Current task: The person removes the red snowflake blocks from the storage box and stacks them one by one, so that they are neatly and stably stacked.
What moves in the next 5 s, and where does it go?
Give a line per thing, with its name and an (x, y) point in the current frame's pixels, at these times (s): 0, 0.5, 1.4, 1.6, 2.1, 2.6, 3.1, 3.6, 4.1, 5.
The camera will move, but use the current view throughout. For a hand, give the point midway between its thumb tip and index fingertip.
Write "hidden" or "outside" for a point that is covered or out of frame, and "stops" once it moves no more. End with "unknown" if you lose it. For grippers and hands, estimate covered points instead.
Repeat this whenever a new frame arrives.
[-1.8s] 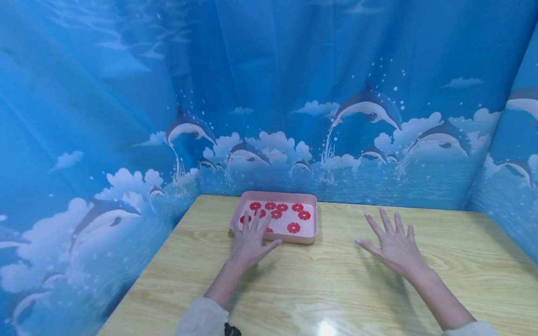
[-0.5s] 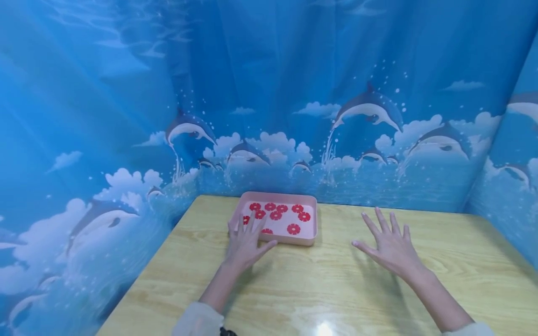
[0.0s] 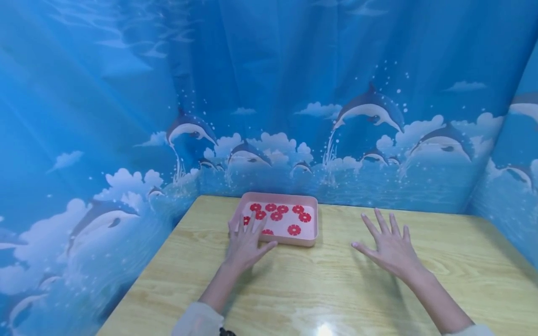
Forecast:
pink storage tray: (276, 218) (276, 218) (276, 218) (276, 217) (280, 221) (286, 228) (292, 235) (300, 244) (311, 254) (321, 264)
left hand: (271, 230) (262, 227) (239, 218) (239, 218) (242, 223) (247, 231) (252, 237) (258, 247) (266, 256) (274, 268)

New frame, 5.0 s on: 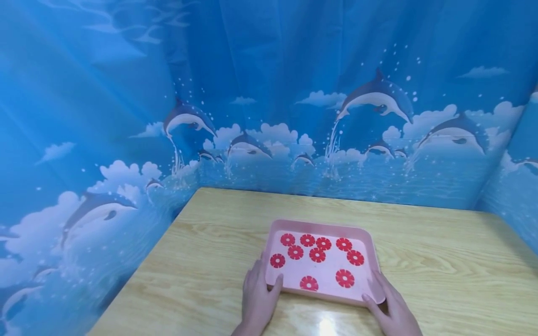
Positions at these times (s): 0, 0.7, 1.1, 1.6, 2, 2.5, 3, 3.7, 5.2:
red snowflake block: (356, 258) (356, 258) (356, 258) (356, 258) (356, 258) (360, 261) (359, 260) (361, 261) (396, 256)
left hand: (272, 264) (276, 269) (269, 252) (270, 246) stops
right hand: (368, 281) (375, 288) (373, 274) (367, 260) (367, 260) (365, 264) (363, 265) (365, 265) (402, 261)

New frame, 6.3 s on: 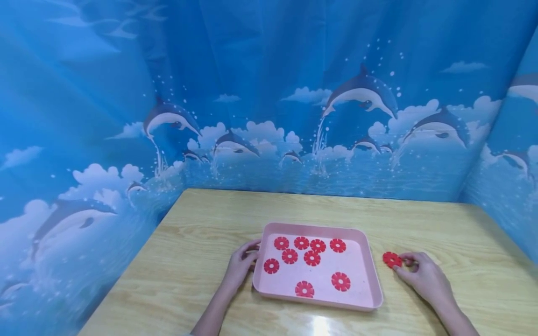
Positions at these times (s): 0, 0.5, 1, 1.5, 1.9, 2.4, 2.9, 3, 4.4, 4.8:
red snowflake block: (340, 281) (340, 281) (340, 281) (340, 281) (340, 281) (340, 281) (341, 281) (341, 281) (356, 266) (376, 258)
right hand: (398, 264) (397, 264) (396, 263) (372, 261) (348, 278) (346, 281) (344, 281) (344, 282) (363, 269) (382, 264)

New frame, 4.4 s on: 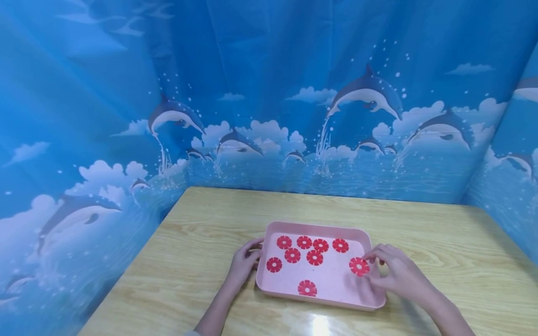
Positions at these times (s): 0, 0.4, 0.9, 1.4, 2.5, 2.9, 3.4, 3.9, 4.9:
red snowflake block: (359, 266) (379, 259) (396, 255) (396, 258) stops
right hand: (366, 269) (385, 264) (402, 260) (402, 262) stops

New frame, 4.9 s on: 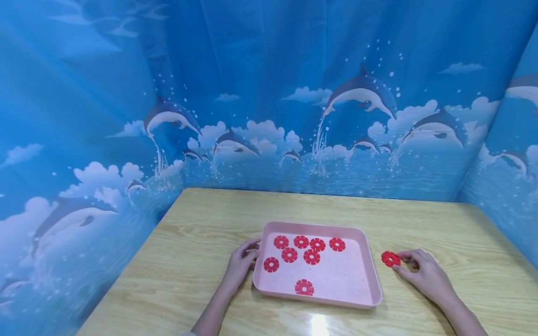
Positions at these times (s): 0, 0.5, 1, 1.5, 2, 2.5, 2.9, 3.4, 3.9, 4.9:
red snowflake block: (337, 245) (337, 245) (337, 245) (337, 245) (337, 245) (338, 244) (333, 247) (332, 248) (336, 245) (376, 244)
right hand: (395, 262) (396, 260) (400, 248) (357, 244) (340, 245) (339, 247) (335, 249) (336, 250) (340, 249) (381, 248)

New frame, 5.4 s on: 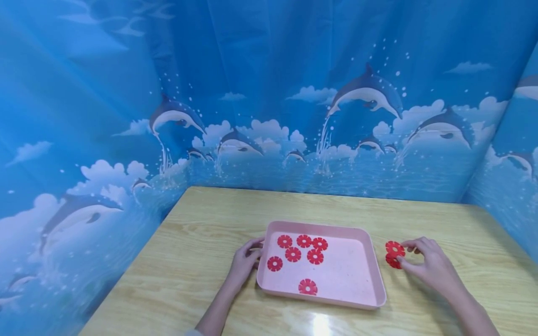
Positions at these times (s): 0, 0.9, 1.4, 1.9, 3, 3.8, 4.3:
red snowflake block: (395, 248) (396, 256) stops
right hand: (401, 254) (402, 260) (401, 261) (400, 261) (401, 260) (358, 256) (315, 281)

